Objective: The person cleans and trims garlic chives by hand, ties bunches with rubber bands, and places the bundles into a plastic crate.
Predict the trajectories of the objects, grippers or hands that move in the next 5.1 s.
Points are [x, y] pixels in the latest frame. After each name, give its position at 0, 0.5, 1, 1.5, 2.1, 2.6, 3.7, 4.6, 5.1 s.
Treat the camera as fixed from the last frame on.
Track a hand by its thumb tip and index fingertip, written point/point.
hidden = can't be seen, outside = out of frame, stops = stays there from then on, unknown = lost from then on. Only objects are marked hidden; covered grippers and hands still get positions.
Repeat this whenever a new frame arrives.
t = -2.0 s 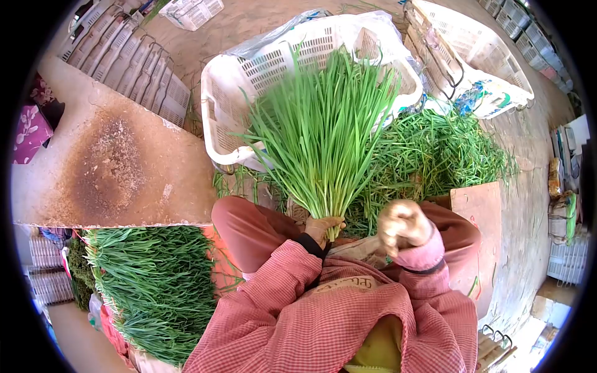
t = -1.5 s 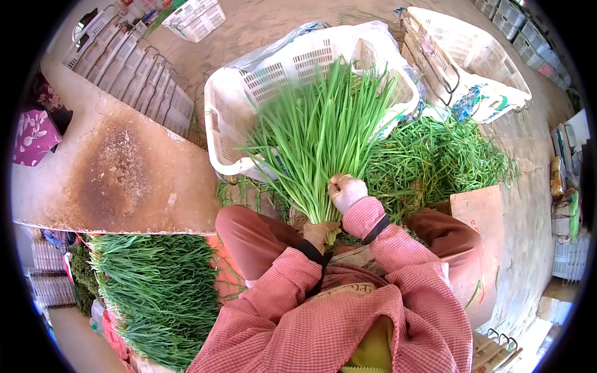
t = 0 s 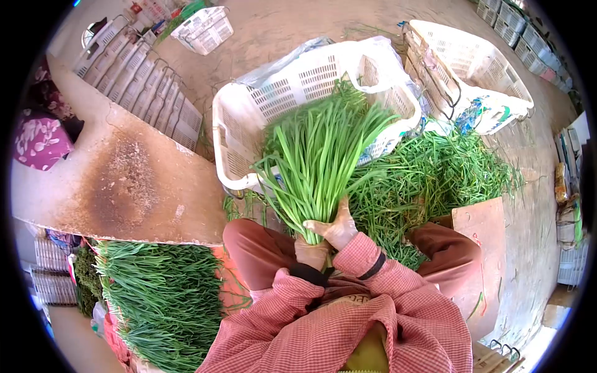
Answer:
bunch of garlic chives: [317, 168] [282, 215] [257, 222] [266, 247] [257, 261] [251, 261] [272, 254] [265, 253] [261, 253]
left hand: [330, 234]/[319, 220] [199, 243]/[207, 223] [177, 207]/[203, 195] [174, 257]/[188, 251] [172, 273]/[182, 263] [166, 271]/[177, 259] [186, 272]/[191, 261] [186, 274]/[191, 263] [179, 272]/[187, 264]
right hand: [307, 223]/[335, 189] [356, 194]/[341, 189] [339, 196]/[340, 128] [393, 224]/[392, 218] [327, 260]/[323, 247] [330, 257]/[328, 251] [401, 251]/[402, 248] [330, 228]/[324, 225] [383, 218]/[385, 210]

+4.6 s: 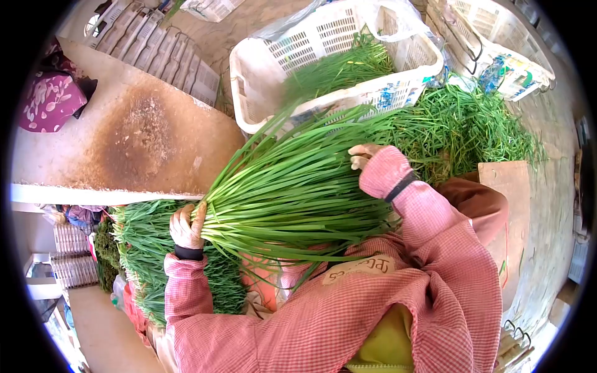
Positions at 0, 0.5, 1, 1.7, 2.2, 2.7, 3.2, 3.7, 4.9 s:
bunch of garlic chives: [285, 191] [280, 189] [317, 238] [424, 159] [321, 182] [338, 209] [336, 210] [336, 215] [353, 203]
left hand: [199, 217]/[203, 202] [191, 213]/[199, 201] [238, 159]/[328, 200] [412, 208]/[419, 161] [307, 225]/[330, 182] [337, 260]/[342, 231] [333, 260]/[342, 234] [319, 276]/[328, 238] [343, 244]/[344, 219]
right hand: [354, 161]/[348, 158] [409, 159]/[410, 152] [344, 282]/[199, 130] [435, 131]/[421, 116] [358, 153]/[341, 145] [383, 208]/[388, 193] [365, 201]/[356, 187] [443, 134]/[453, 123] [380, 188]/[384, 180]

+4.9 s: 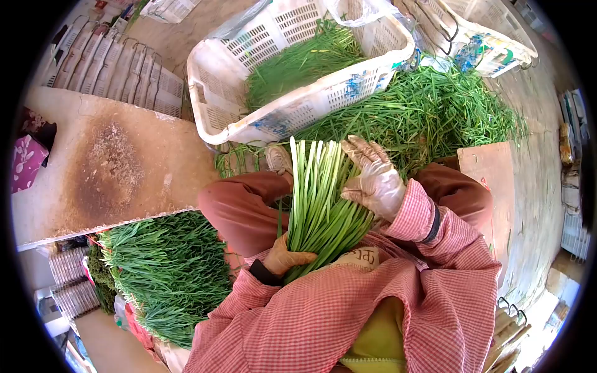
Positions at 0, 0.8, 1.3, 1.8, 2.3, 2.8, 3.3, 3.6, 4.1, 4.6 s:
bunch of garlic chives: [322, 213] [317, 207] [319, 201] [323, 201] [322, 199] [315, 205] [308, 207] [317, 207] [318, 209] [323, 207]
left hand: [316, 257]/[315, 230] [290, 231]/[300, 230] [295, 224]/[305, 222] [305, 234]/[312, 225] [314, 235]/[310, 221] [303, 225]/[307, 220] [295, 222]/[307, 221] [285, 219]/[305, 219] [309, 246]/[313, 228] [301, 259]/[314, 231]
right hand: [347, 199]/[352, 188] [382, 115]/[382, 109] [358, 103]/[360, 100] [369, 82]/[374, 73] [399, 97]/[406, 88] [326, 188]/[326, 174] [322, 195]/[327, 173] [365, 124]/[368, 112] [351, 125]/[347, 122] [375, 159]/[341, 157]

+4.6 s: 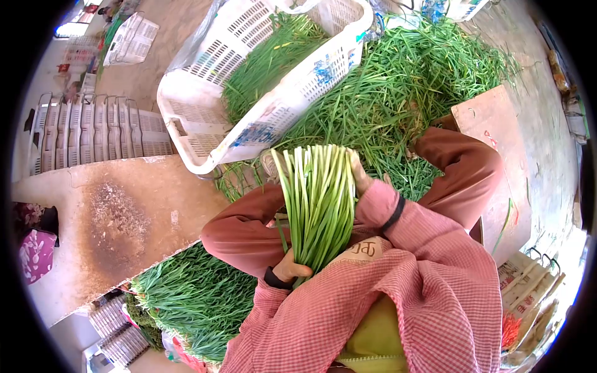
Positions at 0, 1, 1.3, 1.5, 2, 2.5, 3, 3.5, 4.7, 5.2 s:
bunch of garlic chives: [319, 213] [314, 206] [315, 211] [313, 212] [316, 212] [315, 215] [315, 214] [313, 215] [464, 144] [496, 183]
left hand: [308, 270]/[318, 236] [322, 266]/[320, 237] [323, 268]/[320, 242] [324, 267]/[321, 242] [329, 265]/[323, 243] [327, 264]/[320, 242] [321, 267]/[319, 240] [310, 269]/[315, 237] [461, 236]/[470, 194] [502, 199]/[497, 160]
right hand: [360, 147]/[325, 154] [346, 203]/[347, 188] [354, 109]/[346, 110] [367, 134]/[361, 128] [331, 165]/[325, 156] [317, 203]/[320, 187] [365, 84]/[363, 69] [375, 94]/[374, 81] [479, 209]/[501, 155] [504, 177]/[522, 185]

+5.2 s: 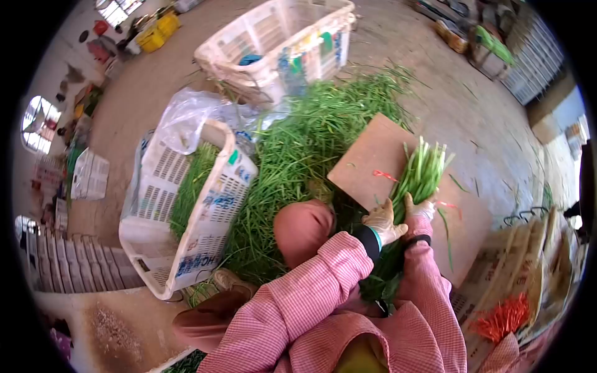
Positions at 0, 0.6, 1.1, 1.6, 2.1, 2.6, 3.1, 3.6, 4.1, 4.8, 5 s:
bunch of garlic chives: [406, 210] hidden hidden [435, 155] stops
bunch of garlic chives: hidden hidden [211, 192] [217, 192] [183, 198] [181, 201] [188, 196] [175, 204] [190, 183] [166, 195] [140, 156]
left hand: [405, 228]/[384, 196] [186, 212]/[183, 202] [232, 172]/[220, 163] [239, 181]/[233, 164] [177, 191]/[173, 185] [175, 196]/[173, 191] [177, 191]/[176, 188] [179, 204]/[179, 192] [194, 201]/[186, 189] [213, 184]/[206, 177] [211, 183]/[204, 179]
right hand: [412, 199]/[437, 190] [226, 145]/[222, 135] [208, 146]/[208, 143] [211, 146]/[208, 142] [210, 157]/[212, 150] [180, 201]/[188, 185] [184, 180]/[187, 174] [178, 211]/[175, 185] [179, 181]/[181, 175] [163, 188]/[161, 183] [138, 128]/[137, 123]

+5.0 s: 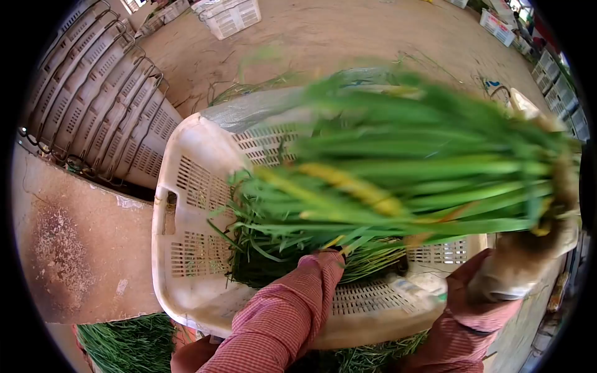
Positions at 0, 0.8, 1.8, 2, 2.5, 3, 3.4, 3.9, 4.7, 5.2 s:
bunch of garlic chives: [420, 168] hidden hidden hidden outside outside outside outside outside outside

